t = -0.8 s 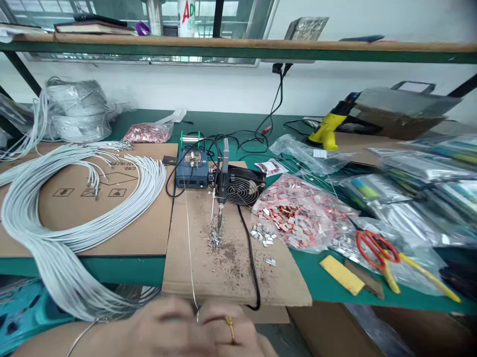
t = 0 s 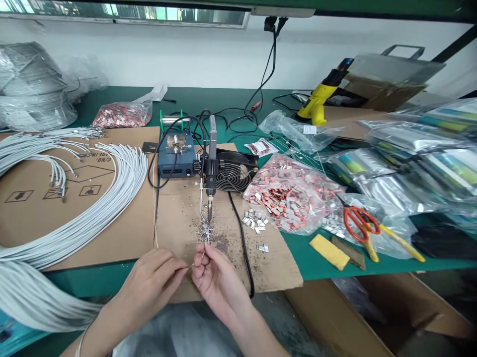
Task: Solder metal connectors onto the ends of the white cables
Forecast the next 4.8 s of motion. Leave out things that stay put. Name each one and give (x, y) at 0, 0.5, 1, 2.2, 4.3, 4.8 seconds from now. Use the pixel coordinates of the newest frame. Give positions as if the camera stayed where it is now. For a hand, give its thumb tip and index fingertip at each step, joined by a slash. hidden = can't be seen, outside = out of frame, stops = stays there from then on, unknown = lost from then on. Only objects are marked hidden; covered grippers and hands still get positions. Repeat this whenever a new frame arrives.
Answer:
thin silver solder wire: (157, 233) (156, 227) (158, 225) (158, 219) (155, 231) (146, 236)
left hand: (182, 269)/(187, 270) (182, 264)/(186, 263) (184, 259)/(188, 258) (189, 248)/(192, 251) (135, 167)/(139, 164) (131, 168)/(134, 174)
right hand: (207, 243)/(198, 247) (207, 237)/(199, 242) (208, 234)/(201, 238) (238, 265)/(232, 259) unknown

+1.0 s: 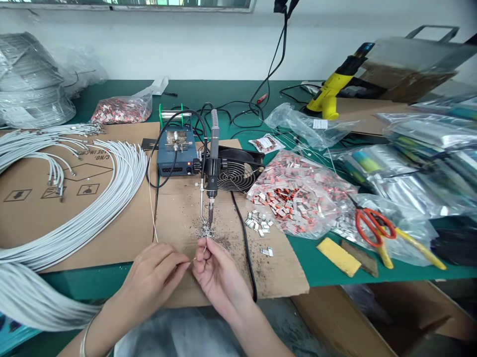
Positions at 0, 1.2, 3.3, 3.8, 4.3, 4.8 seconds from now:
thin silver solder wire: (155, 228) (155, 221) (153, 233) (140, 242) (128, 174) (118, 209)
left hand: (182, 263)/(186, 263) (187, 252)/(191, 255) (130, 167)/(135, 163) (124, 169)/(126, 176) (124, 124)/(123, 121) (130, 138)/(135, 146)
right hand: (207, 238)/(200, 242) (240, 273)/(233, 265) unknown

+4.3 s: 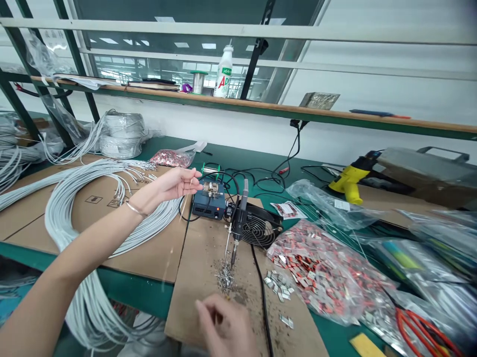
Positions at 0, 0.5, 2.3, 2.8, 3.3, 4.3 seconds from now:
thin silver solder wire: (187, 203) (187, 223) (203, 154) (194, 142) (203, 143) (210, 146)
left hand: (194, 174)/(198, 174) (197, 183)/(200, 189) (203, 139)/(203, 142) (215, 153)/(212, 157) stops
right hand: (198, 294)/(196, 311) (189, 235)/(167, 254) unknown

